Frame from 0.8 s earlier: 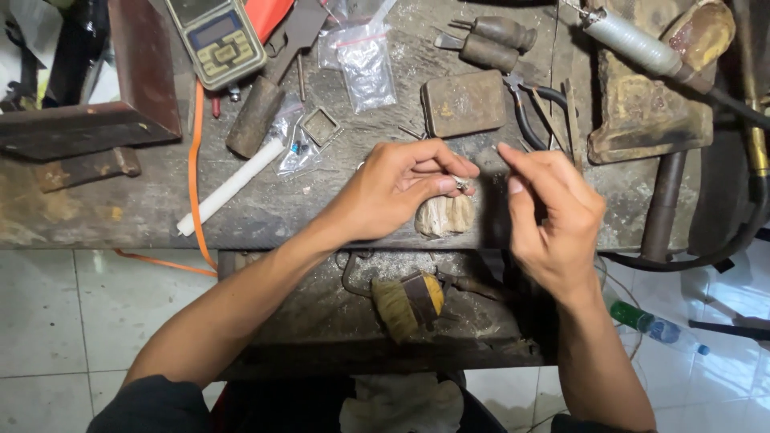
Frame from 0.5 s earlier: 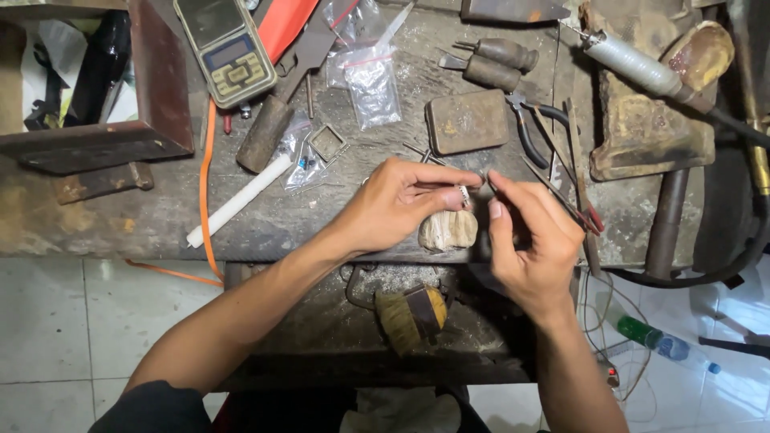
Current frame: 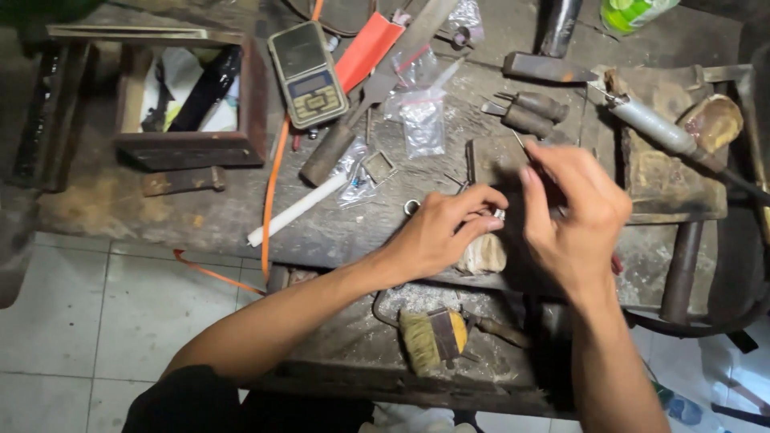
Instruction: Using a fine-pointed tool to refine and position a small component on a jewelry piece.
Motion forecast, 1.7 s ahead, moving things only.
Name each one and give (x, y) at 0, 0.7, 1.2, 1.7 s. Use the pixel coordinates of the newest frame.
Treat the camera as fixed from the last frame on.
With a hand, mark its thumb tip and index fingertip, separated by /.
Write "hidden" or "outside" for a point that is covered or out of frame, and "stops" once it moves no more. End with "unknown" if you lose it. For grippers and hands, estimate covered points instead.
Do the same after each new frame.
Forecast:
graver with round wooden handle: (521, 142) (440, 132) (461, 95) (461, 95)
left hand: (500, 221)/(508, 203) (495, 233)/(502, 225) (496, 233)/(507, 209) (497, 236)/(507, 213)
right hand: (526, 166)/(523, 147) (464, 131)/(454, 120) (520, 162)/(528, 147) (571, 171)/(573, 161)

